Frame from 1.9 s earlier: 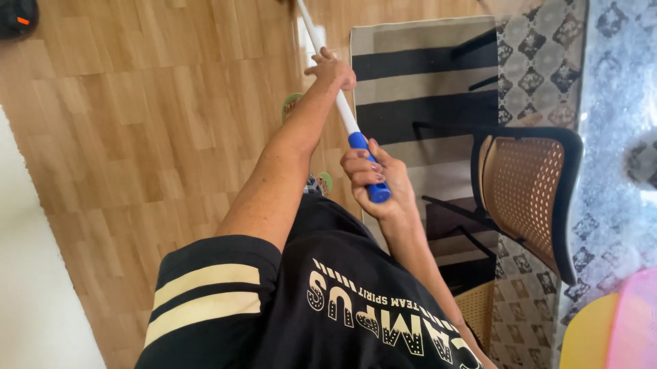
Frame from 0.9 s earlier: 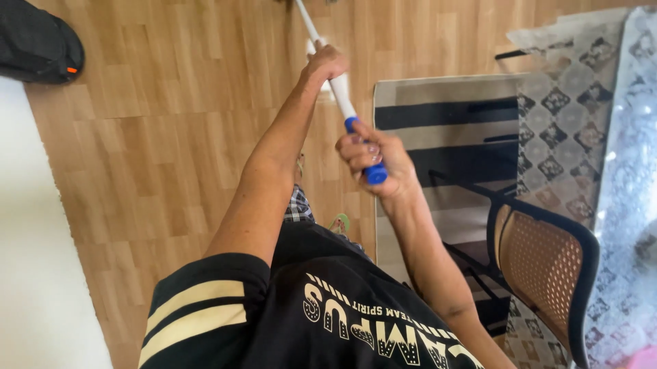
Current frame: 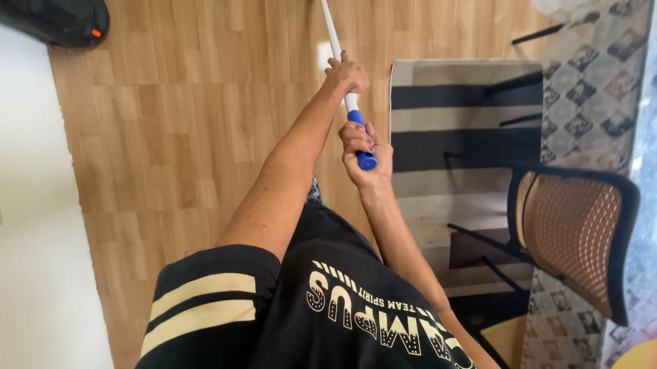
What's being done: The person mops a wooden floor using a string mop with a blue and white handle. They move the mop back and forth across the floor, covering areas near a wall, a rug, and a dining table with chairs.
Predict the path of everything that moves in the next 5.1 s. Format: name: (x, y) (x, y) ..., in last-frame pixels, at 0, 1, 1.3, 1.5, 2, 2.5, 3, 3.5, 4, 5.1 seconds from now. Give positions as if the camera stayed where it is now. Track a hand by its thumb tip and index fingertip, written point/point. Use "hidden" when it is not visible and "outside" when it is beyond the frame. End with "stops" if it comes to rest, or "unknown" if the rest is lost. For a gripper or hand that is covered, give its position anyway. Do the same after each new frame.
string mop with blue and white handle: (336, 47) (316, 57) outside outside (287, 56) (289, 112) (265, 18) outside (269, 73) (257, 164)
left hand: (355, 79)/(354, 73) (346, 80)/(344, 86) (336, 28)/(336, 43) outside (310, 87)/(309, 79) (311, 135)/(317, 132) (295, 45)/(294, 45) outside (298, 96)/(287, 77) (277, 173)/(283, 163)
right hand: (365, 124)/(364, 128) (353, 131)/(357, 142) (347, 50)/(348, 60) (316, 22)/(315, 30) (311, 151)/(311, 161) (330, 211)/(333, 217) (292, 91)/(297, 99) outside (287, 165)/(286, 175) (270, 281)/(270, 285)

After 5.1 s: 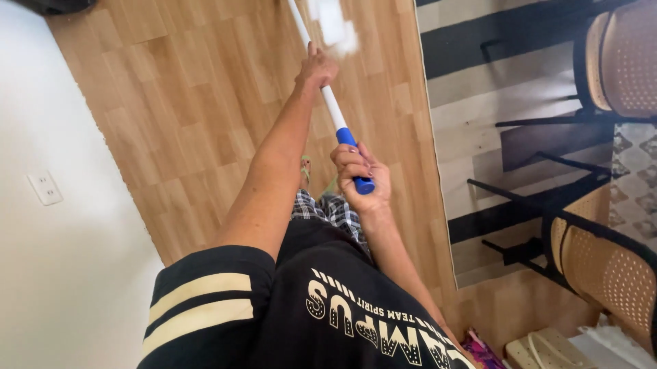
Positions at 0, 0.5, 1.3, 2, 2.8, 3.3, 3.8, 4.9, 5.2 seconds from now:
string mop with blue and white handle: (307, 41) (329, 137) (338, 177) (336, 147) (396, 281) (403, 225) (392, 162) (415, 258) (429, 321)
left hand: (321, 69)/(322, 62) (343, 146)/(351, 146) (348, 164)/(352, 167) (350, 160)/(348, 149) (405, 260)/(405, 241) (411, 208)/(409, 197) (416, 184)/(411, 183) (463, 321)/(454, 311) outside
right hand: (358, 145)/(358, 151) (395, 249)/(397, 255) (397, 287)/(399, 297) (376, 222)/(374, 228) outside (464, 314)/(469, 325) (405, 172)/(411, 181) (417, 246)/(409, 236) (429, 295)/(430, 295)

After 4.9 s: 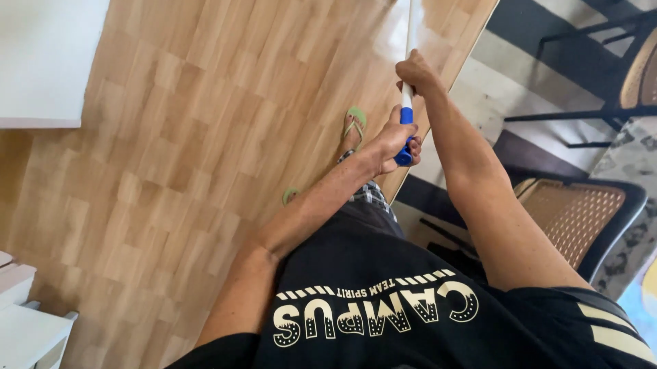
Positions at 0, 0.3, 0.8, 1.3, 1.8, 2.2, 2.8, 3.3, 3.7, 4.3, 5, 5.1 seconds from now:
string mop with blue and white handle: (412, 43) (385, 98) (406, 53) outside outside (400, 63) (402, 31) outside outside (299, 78) (311, 5) outside
left hand: (415, 130)/(414, 116) (397, 186)/(385, 181) (414, 117)/(411, 116) (463, 2)/outside (421, 58)/(419, 39) (407, 136)/(406, 132) (418, 109)/(412, 93) outside (367, 7)/outside (289, 148)/(290, 141) (295, 66)/(297, 63) (298, 39)/(298, 39)
right hand: (408, 70)/(405, 64) (387, 115)/(384, 126) (403, 73)/(405, 67) outside (420, 26)/(419, 16) (401, 85)/(398, 85) (402, 63)/(399, 58) outside outside (294, 104)/(297, 104) (299, 43)/(305, 44) (290, 4)/(308, 9)

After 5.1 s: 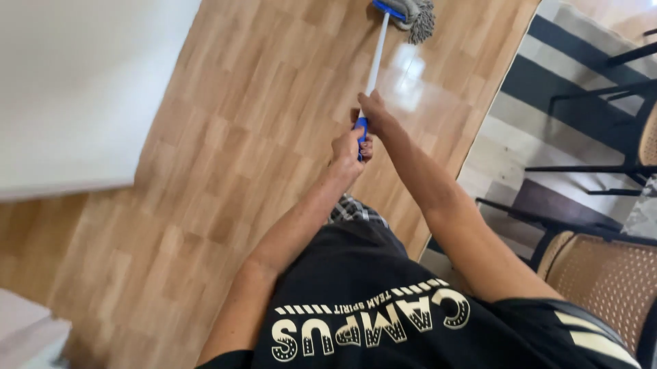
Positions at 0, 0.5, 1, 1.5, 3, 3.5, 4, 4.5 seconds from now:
string mop with blue and white handle: (374, 74) outside outside outside (400, 6) outside (326, 78) (308, 114)
left hand: (364, 132)/(361, 129) (404, 30)/(406, 24) outside/(457, 0) (409, 32)/(413, 15) (397, 59)/(394, 67) (371, 45)/(373, 46) (339, 131)/(342, 115) (331, 165)/(334, 143)
right hand: (352, 101)/(363, 101) (394, 62)/(391, 65) (436, 5)/(437, 8) (401, 43)/(400, 43) (407, 52)/(408, 53) (340, 43)/(346, 49) (294, 175)/(299, 181) (298, 228)/(297, 225)

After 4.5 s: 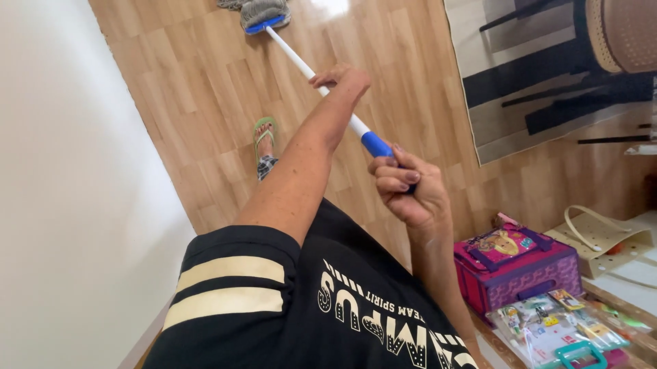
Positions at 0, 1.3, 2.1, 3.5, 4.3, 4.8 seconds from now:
string mop with blue and white handle: (307, 71) outside (262, 92) (212, 20) (228, 90) outside
left hand: (347, 101)/(333, 83) outside (313, 108)/(314, 102) (255, 81)/(270, 52) (279, 95)/(287, 98) outside
right hand: (393, 150)/(390, 150) (256, 23)/(264, 27) (328, 166)/(332, 177) (250, 91)/(256, 91) (286, 153)/(291, 161) outside/(203, 6)

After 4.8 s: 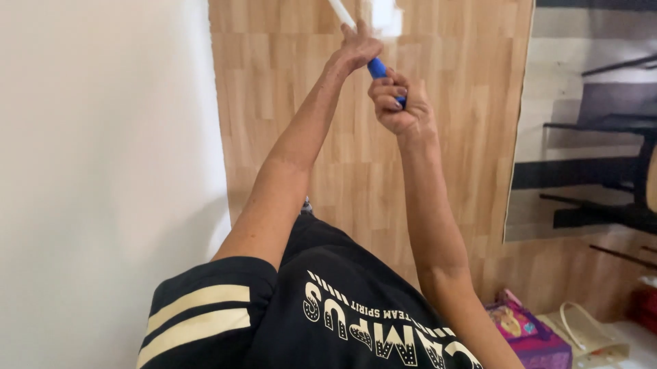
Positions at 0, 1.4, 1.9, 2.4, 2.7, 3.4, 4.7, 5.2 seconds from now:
string mop with blue and white handle: (346, 18) (315, 106) (312, 196) (307, 147) (285, 60) outside (264, 161) (256, 148)
left hand: (373, 44)/(365, 30) (324, 166)/(321, 160) (325, 269)/(330, 271) (326, 211)/(334, 216) (307, 125)/(304, 125) outside (280, 232)/(284, 233) (271, 216)/(268, 209)
right hand: (387, 71)/(390, 79) (317, 126)/(318, 125) (313, 215)/(318, 201) (308, 166)/(312, 159) (295, 116)/(298, 89) outside (268, 160)/(271, 157) (265, 155)/(260, 147)

